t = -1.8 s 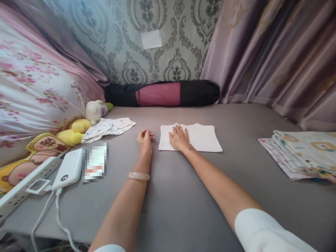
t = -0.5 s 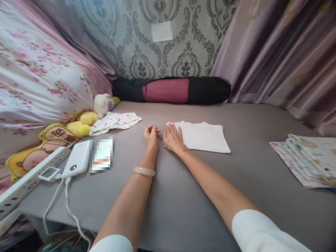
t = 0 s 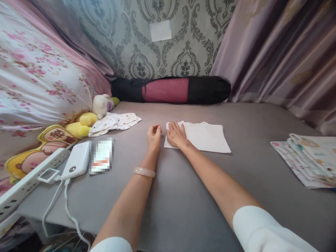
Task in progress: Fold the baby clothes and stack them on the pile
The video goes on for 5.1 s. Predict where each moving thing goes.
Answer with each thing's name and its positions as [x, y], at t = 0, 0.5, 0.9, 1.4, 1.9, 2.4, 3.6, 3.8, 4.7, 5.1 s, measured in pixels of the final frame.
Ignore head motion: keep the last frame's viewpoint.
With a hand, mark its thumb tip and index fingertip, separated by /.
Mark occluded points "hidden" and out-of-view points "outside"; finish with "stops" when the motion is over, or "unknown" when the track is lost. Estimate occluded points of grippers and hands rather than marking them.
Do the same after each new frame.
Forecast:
plain white baby garment: [198, 137] [198, 137] [198, 137] [198, 137] [198, 137] [198, 137] [196, 137] [196, 137] [204, 133] [199, 143]
left hand: [160, 127]/[160, 126] [170, 132]/[172, 127] [173, 134]/[174, 129] [175, 135]/[175, 131] [175, 136]/[175, 132] [176, 135]/[175, 132] [176, 127]/[175, 126] [175, 127]/[175, 125] [171, 128]/[177, 128] [168, 150]/[177, 149]
right hand: [167, 130]/[169, 124] [174, 127]/[177, 122] [179, 128]/[182, 123] [185, 128]/[189, 124] [193, 129]/[197, 125] [202, 129]/[207, 125] [213, 129]/[211, 129] [214, 127]/[212, 126] [234, 136]/[225, 134] [230, 158]/[217, 154]

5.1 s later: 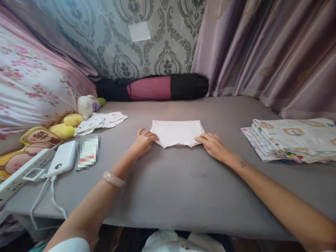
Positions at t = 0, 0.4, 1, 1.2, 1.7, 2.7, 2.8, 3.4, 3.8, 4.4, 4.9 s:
left hand: [150, 142]/[159, 140] [171, 135]/[171, 131] [174, 132]/[175, 129] [174, 129]/[175, 122] [174, 129]/[174, 124] [170, 128]/[168, 124] [168, 127]/[165, 123] [164, 126]/[160, 122] [160, 125]/[157, 123] [171, 126]/[166, 120] [173, 129]/[166, 124]
right hand: [205, 144]/[195, 142] [186, 134]/[182, 130] [179, 131]/[176, 128] [177, 129]/[176, 123] [178, 129]/[177, 123] [182, 128]/[184, 123] [184, 127]/[187, 122] [189, 126]/[194, 121] [193, 125]/[198, 121] [181, 127]/[185, 120] [180, 130]/[183, 124]

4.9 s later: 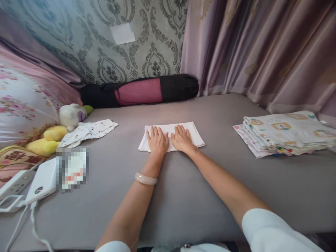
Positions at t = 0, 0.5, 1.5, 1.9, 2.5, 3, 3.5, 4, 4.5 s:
left hand: [166, 133]/[159, 128] [151, 138]/[151, 136] [143, 136]/[144, 135] [143, 137]/[144, 135] [142, 137]/[143, 135] [138, 137]/[140, 135] [134, 137]/[137, 134] [131, 137]/[133, 134] [131, 137]/[133, 135]
right hand: [174, 133]/[177, 126] [186, 130]/[189, 124] [171, 131]/[174, 125] [169, 133]/[172, 126] [163, 133]/[166, 127] [154, 135]/[157, 128] [148, 134]/[151, 128] [144, 133]/[147, 127] [142, 134]/[146, 127]

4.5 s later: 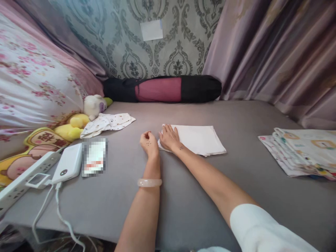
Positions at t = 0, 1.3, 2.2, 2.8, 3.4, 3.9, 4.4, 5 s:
plain white baby garment: [191, 139] [191, 139] [191, 139] [191, 139] [191, 139] [191, 141] [213, 139] outside
left hand: [149, 133]/[151, 131] [168, 137]/[169, 133] [179, 141]/[178, 133] [183, 143]/[179, 134] [164, 134]/[162, 134] [168, 131]/[162, 132] [189, 122]/[181, 123] [308, 123]/[284, 126]
right hand: [160, 133]/[163, 126] [177, 135]/[179, 128] [185, 136]/[186, 129] [193, 135]/[194, 128] [216, 131]/[214, 135] [213, 135]/[212, 136] [231, 134]/[230, 135] unknown

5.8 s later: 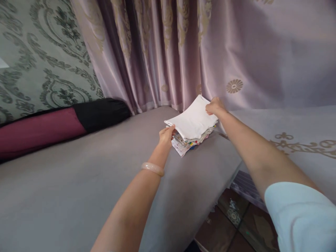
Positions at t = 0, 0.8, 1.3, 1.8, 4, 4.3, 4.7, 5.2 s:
plain white baby garment: [193, 120] [188, 125] [188, 124] [127, 140] stops
left hand: [177, 123]/[174, 129] [145, 148]/[142, 150] [97, 186]/[97, 185] [72, 216]/[74, 214] [77, 216]/[85, 211] outside outside unknown
right hand: [206, 107]/[206, 110] [201, 115]/[203, 116] [199, 115]/[201, 116] [179, 126]/[180, 122] [133, 154]/[130, 150] [105, 174]/[109, 165] [102, 175]/[106, 166] [103, 175]/[106, 166]

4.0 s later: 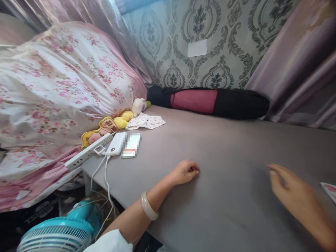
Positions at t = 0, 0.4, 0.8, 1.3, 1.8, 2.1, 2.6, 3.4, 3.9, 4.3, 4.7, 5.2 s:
white printed baby top: [146, 122] [146, 122] [146, 122] [148, 121] [150, 121] [151, 121] [170, 118] [203, 143] [204, 142] [211, 148] [213, 165] [212, 169]
left hand: [198, 172]/[200, 173] [164, 133]/[165, 135] [133, 124]/[130, 122] unknown
right hand: [262, 171]/[254, 161] [217, 159]/[218, 154] [216, 159]/[217, 153] [216, 159]/[217, 153] [216, 159]/[217, 152] [216, 159]/[217, 153] [216, 159]/[217, 153] [222, 156]/[225, 147] [231, 152]/[228, 150] [259, 143]/[249, 139] [255, 152]/[250, 154] [251, 155]/[243, 154]

